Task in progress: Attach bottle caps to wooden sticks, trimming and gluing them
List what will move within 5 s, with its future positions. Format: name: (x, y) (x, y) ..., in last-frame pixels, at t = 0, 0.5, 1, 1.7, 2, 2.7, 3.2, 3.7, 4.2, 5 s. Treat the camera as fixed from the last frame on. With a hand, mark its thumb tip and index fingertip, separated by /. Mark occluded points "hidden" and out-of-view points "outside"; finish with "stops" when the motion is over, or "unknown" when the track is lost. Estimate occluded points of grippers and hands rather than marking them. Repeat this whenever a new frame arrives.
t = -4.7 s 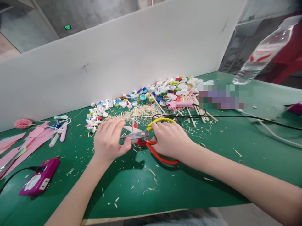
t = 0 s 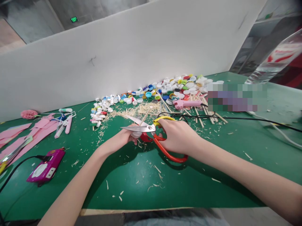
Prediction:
red and yellow handled scissors: (155, 131) (151, 134) (149, 139) (152, 132) (156, 126) (153, 126) (177, 108) (207, 100) (210, 106) (215, 113)
white bottle cap on a stick stub: (136, 134) hidden hidden (134, 131) (134, 125) (133, 124) (124, 120) (141, 129) (144, 133) (144, 133)
wooden stick: (144, 118) hidden hidden (139, 117) (138, 115) (135, 111) (125, 104) (153, 118) (155, 122) (149, 129)
left hand: (139, 128)/(142, 135) (138, 131)/(132, 124) (141, 133)/(132, 133) (125, 123)/(126, 111) (136, 123)/(135, 117) (132, 120)/(135, 121) (129, 119)/(125, 115) (148, 133)/(142, 125) (150, 136)/(145, 129) (149, 138)/(147, 129)
right hand: (158, 135)/(162, 131) (157, 137)/(159, 132) (157, 141)/(157, 137) (151, 135)/(159, 130) (150, 134)/(160, 125) (147, 140)/(157, 128) (168, 115)/(179, 114) (204, 100)/(217, 104) (205, 106)/(217, 109) (153, 138)/(152, 129)

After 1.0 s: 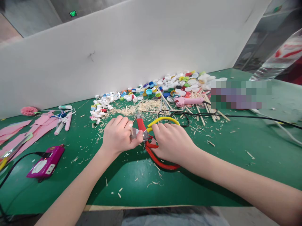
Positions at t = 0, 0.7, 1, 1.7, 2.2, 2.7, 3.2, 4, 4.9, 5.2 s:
red and yellow handled scissors: (149, 136) (152, 129) (156, 123) (153, 124) (178, 105) (209, 96) (212, 103) (218, 110) stops
white bottle cap on a stick stub: hidden (134, 128) (134, 122) (133, 121) (123, 118) (141, 127) (144, 131) (144, 130) hidden hidden
wooden stick: hidden (137, 113) (136, 111) (134, 107) (123, 100) (153, 114) (155, 119) (149, 126) hidden hidden
left hand: (141, 130)/(131, 131) (125, 120)/(126, 108) (135, 120)/(134, 114) (131, 118)/(135, 118) (129, 117)/(124, 113) (148, 130)/(142, 122) (150, 134)/(145, 127) (149, 135)/(147, 127) (145, 131)/(144, 129) (146, 130)/(144, 129)
right hand: (156, 139)/(157, 135) (151, 132)/(159, 128) (149, 131)/(160, 122) (147, 137)/(157, 126) (168, 112)/(180, 111) (207, 97)/(220, 101) (207, 103)/(219, 106) (153, 135)/(152, 126) (151, 130)/(157, 132) (152, 130)/(156, 132)

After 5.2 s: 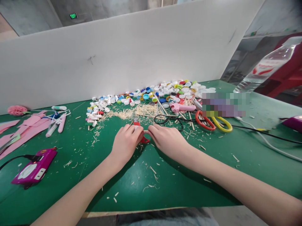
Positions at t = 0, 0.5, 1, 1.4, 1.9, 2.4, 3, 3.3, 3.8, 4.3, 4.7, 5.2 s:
white bottle cap on a stick stub: hidden hidden (142, 130) (144, 134) (145, 135) (142, 133) (136, 128) (133, 125) (129, 122) (131, 122) (131, 122) (129, 120)
left hand: (143, 133)/(141, 133) (143, 131)/(142, 129) (145, 136)/(145, 124) (149, 142)/(148, 129) (147, 139)/(150, 129) (143, 132)/(145, 132) (146, 136)/(145, 138) (148, 136)/(145, 136) (134, 125)/(130, 116) (133, 126)/(132, 117) (132, 126)/(136, 116) (131, 124)/(130, 115)
right hand: (149, 133)/(152, 135) (156, 122)/(158, 125) (149, 132)/(150, 125) (149, 134)/(151, 137) (149, 134)/(151, 139) (146, 136)/(147, 142) (146, 140)/(149, 148) (147, 139)/(149, 146) (148, 135)/(149, 130) (148, 139)/(145, 132) (151, 132)/(149, 122) (182, 103)/(180, 103)

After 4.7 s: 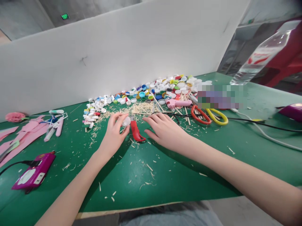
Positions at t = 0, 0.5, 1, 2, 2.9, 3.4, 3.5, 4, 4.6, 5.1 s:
white bottle cap on a stick stub: (126, 121) (124, 119) (130, 122) (132, 124) (157, 101) (161, 101) stops
pink hot glue gun: (178, 103) (178, 103) (174, 102) (177, 98) (171, 98) (173, 92) (174, 91) (176, 89) (177, 87) (178, 85)
left hand: (128, 126)/(130, 115) (126, 123)/(124, 114) (132, 127)/(131, 117) (134, 129)/(133, 119) (160, 104)/(159, 100) (164, 104)/(166, 99) (164, 105)/(165, 100) (164, 103)/(163, 101) (165, 103)/(162, 102) (163, 101)/(161, 98)
right hand: (146, 130)/(144, 120) (175, 99)/(174, 99) (177, 105)/(176, 97) (178, 102)/(177, 97) (176, 105)/(176, 102) (180, 100)/(177, 101) (181, 99)/(179, 102) (182, 97)/(184, 103) stops

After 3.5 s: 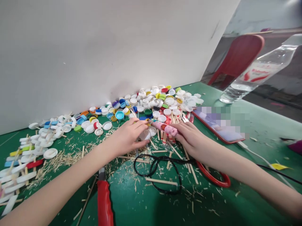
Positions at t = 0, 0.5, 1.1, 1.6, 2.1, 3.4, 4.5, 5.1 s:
white bottle cap on a stick stub: (144, 134) (144, 133) (145, 132) (143, 129) (146, 131) (136, 133) (141, 134) (141, 134)
pink hot glue gun: (165, 128) (168, 123) (169, 121) (171, 119) (175, 117) (179, 134) (173, 145) (174, 146)
left hand: (149, 141)/(150, 130) (150, 136)/(147, 129) (151, 136)/(146, 131) (147, 133)/(144, 125) (153, 133)/(148, 130) (142, 139)/(139, 128) (146, 141)/(142, 129) (146, 140)/(143, 129)
right hand: (174, 133)/(169, 132) (175, 129)/(177, 134) (176, 129)/(172, 130) (177, 127)/(176, 131) (179, 126)/(174, 123) (172, 137)/(168, 129) (174, 147)/(166, 143) (174, 146)/(169, 146)

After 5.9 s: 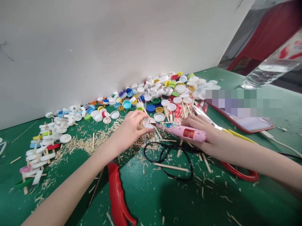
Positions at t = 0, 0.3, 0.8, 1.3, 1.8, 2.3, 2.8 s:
white bottle cap on a stick stub: (149, 123) (149, 123) (149, 123) (149, 124) (148, 124) (144, 122) (140, 120)
pink hot glue gun: (184, 132) (184, 132) (184, 132) (185, 132) (185, 132) (185, 130) (182, 126)
left hand: (154, 128)/(152, 119) (154, 128)/(152, 119) (153, 128)/(151, 119) (155, 130)/(150, 120) (153, 129)/(149, 120) (147, 129)/(144, 119) (143, 125)/(141, 117)
right hand: (183, 133)/(183, 136) (183, 134)/(184, 135) (182, 134)/(179, 134) (182, 135)/(176, 130) (181, 135)/(176, 129) (181, 134)/(178, 130) (182, 131)/(177, 123)

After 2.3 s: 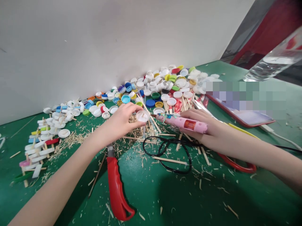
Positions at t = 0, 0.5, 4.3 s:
white bottle cap on a stick stub: (143, 116) (139, 114) (2, 186)
pink hot glue gun: (185, 124) (182, 120) (174, 124)
left hand: (146, 123)/(144, 113) (142, 119)/(140, 111) (9, 181)/(4, 173)
right hand: (181, 127)/(178, 124) (181, 125)/(177, 117) unknown

